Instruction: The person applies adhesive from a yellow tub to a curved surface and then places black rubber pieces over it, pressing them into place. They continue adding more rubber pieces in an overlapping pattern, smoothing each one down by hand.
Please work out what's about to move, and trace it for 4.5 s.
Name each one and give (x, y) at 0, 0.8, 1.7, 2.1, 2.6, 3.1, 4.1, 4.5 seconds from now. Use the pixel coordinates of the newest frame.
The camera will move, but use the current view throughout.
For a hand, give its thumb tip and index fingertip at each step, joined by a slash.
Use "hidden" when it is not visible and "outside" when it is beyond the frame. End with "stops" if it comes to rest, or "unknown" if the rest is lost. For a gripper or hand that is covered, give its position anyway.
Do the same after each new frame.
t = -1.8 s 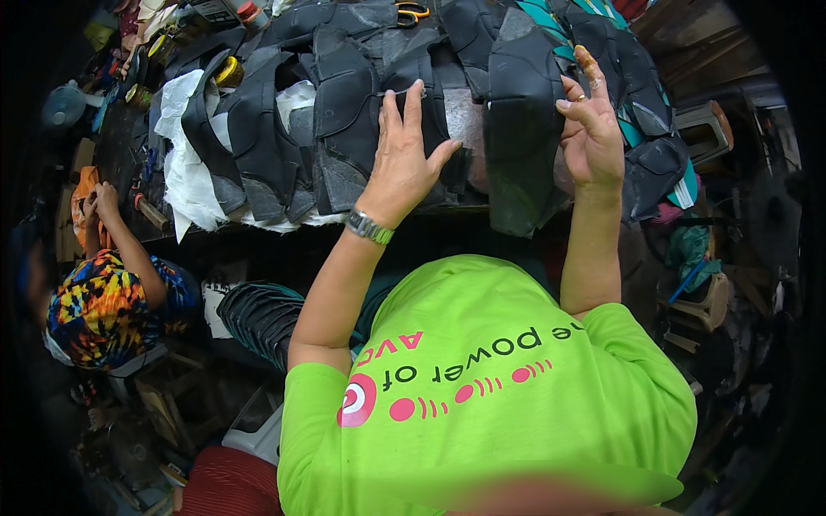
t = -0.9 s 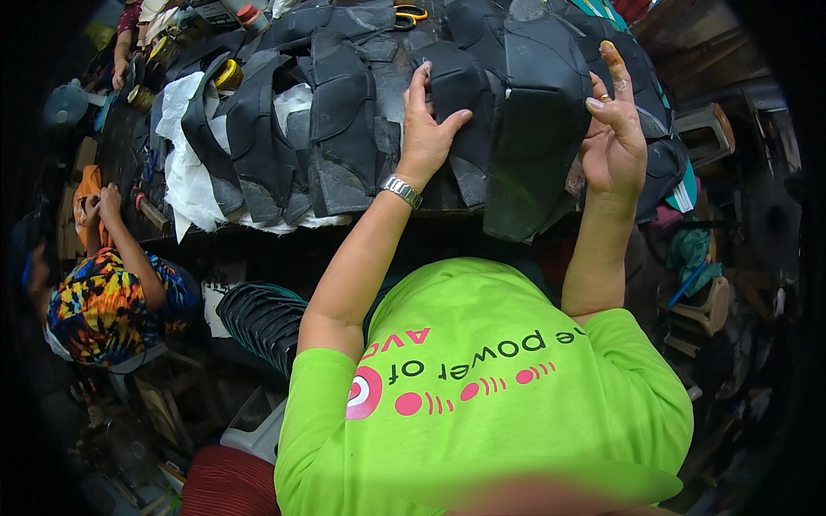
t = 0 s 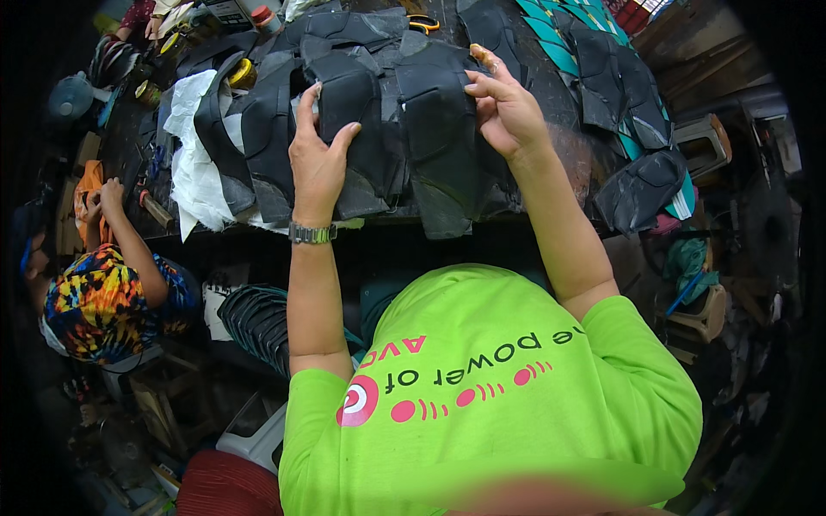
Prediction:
black rubber shoe piece: (438, 129) (419, 121) stops
black rubber shoe piece: (338, 30) (338, 30) (305, 4) outside outside (323, 3) (558, 126) (562, 125)
left hand: (358, 128)/(321, 90) (404, 274)/(396, 277) (372, 277)/(375, 258) (314, 57)/(314, 43) (332, 53)/(332, 44) (251, 2)/outside (545, 168)/(512, 97) (462, 256)/(463, 253)
right hand: (467, 85)/(472, 47) (362, 43)/outside (339, 21)/outside (339, 16)/outside (331, 20)/outside (441, 1)/outside (567, 158)/(599, 96) (577, 161)/(604, 93)

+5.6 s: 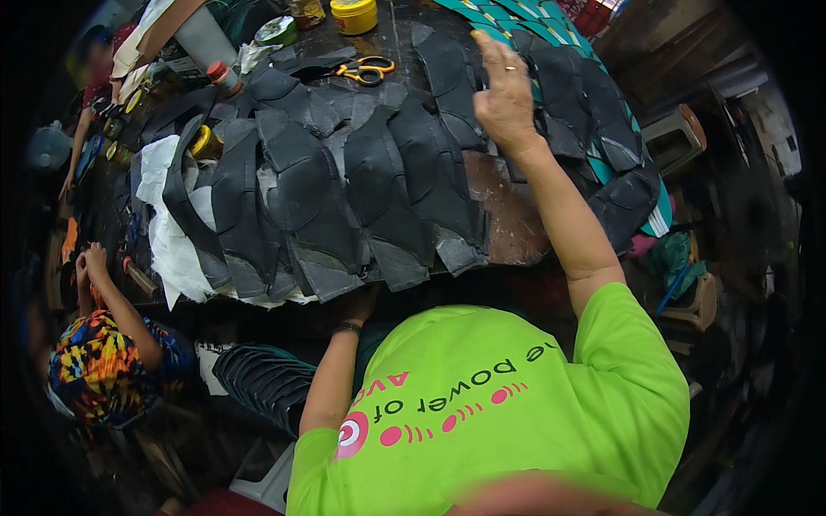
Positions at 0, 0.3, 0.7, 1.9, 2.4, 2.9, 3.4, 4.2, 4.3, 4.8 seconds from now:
black rubber shoe piece: (277, 88) (277, 88) (277, 88) (277, 88) (277, 88) (260, 90) (250, 77) (252, 88) (244, 84) (269, 44)
right hand: (490, 87)/(479, 34) (326, 78)/(302, 33) (267, 104)/(222, 122) outside (480, 34)/outside (284, 96)/(257, 57) (274, 78)/(237, 38) (265, 70)/(212, 55) (255, 63)/(204, 55) outside

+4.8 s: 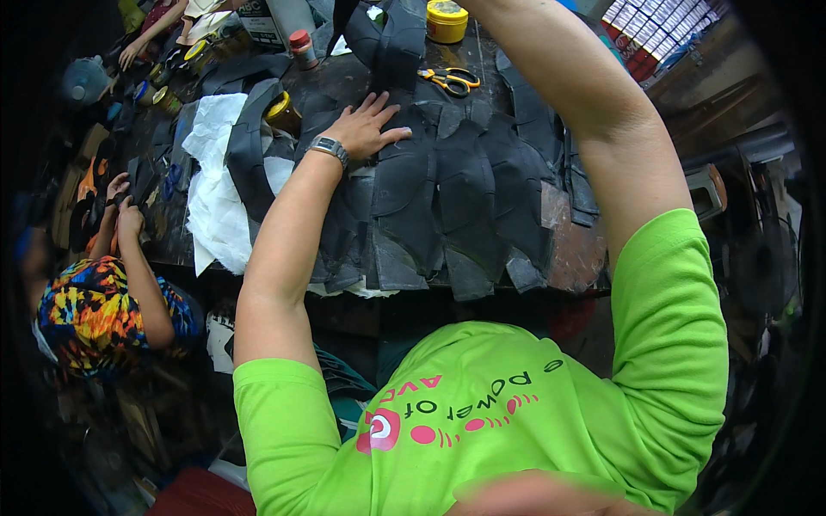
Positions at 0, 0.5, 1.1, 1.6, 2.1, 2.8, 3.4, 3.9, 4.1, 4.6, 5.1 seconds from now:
black rubber shoe piece: (394, 28) (334, 23) (477, 187) (559, 201) (578, 199) (583, 211) (340, 179) (251, 146) (243, 154) stops
black rubber shoe piece: hidden hidden (376, 75) (376, 75) (376, 75) (376, 75) (376, 75) (376, 75) (376, 75) (377, 83) (463, 126)
left hand: (407, 134)/(395, 106) (392, 110)/(389, 75) (438, 130)/(465, 103) (537, 242)/(526, 180) (497, 304)/(500, 297) (488, 305)/(500, 310) (365, 315)/(383, 324) (258, 185)/(238, 163) (264, 190)/(243, 170) (422, 257)/(423, 198) (405, 234)/(400, 189)
right hand: outside (351, 3)/outside (512, 109)/(522, 40) (581, 215)/(615, 152) (605, 231)/(628, 170) (610, 195)/(624, 162) (390, 95)/(387, 36) (273, 108)/(276, 59) (355, 60)/(328, 33) (368, 68)/(340, 68) outside

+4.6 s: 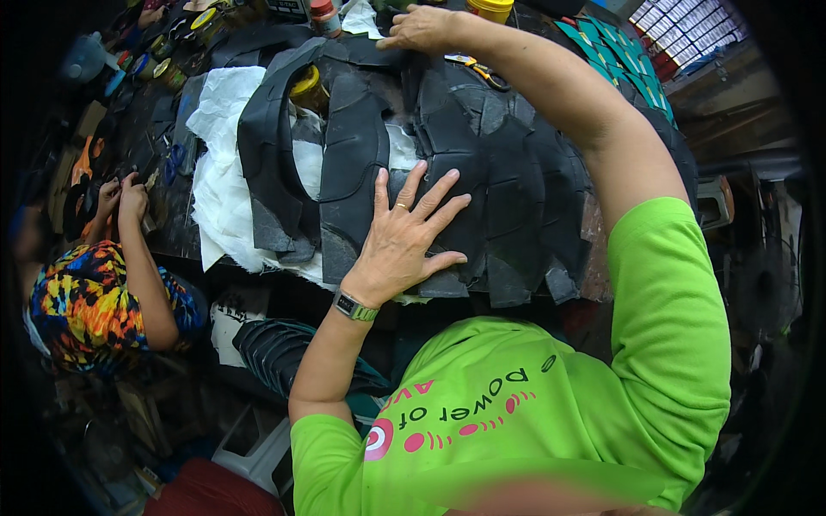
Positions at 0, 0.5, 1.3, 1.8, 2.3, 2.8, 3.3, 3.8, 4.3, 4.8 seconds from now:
black rubber shoe piece: (560, 200) (560, 200) (560, 200) (560, 200) (560, 200) (560, 200) (560, 200) (557, 208) (586, 216) (607, 235)
black rubber shoe piece: (413, 64) (504, 121) (617, 229) (639, 239) (540, 286) (523, 258) (569, 251) (440, 310) (433, 318) (411, 326)
left hand: (459, 259)/(467, 198) (446, 236)/(447, 189) (487, 323)/(495, 311) (528, 333)/(538, 315) (540, 333)/(530, 304) (523, 310)/(513, 276) (563, 307)/(553, 256) (433, 345)/(403, 302) (434, 353)/(403, 305) (422, 369)/(391, 321)
right hand: (402, 47)/(371, 45) outside (662, 198)/(657, 172) (680, 203)/(668, 162) (574, 286)/(609, 190) (560, 300)/(596, 210) (603, 278)/(636, 195) (545, 219)/(590, 162) (578, 209)/(619, 165) (553, 236)/(589, 179)

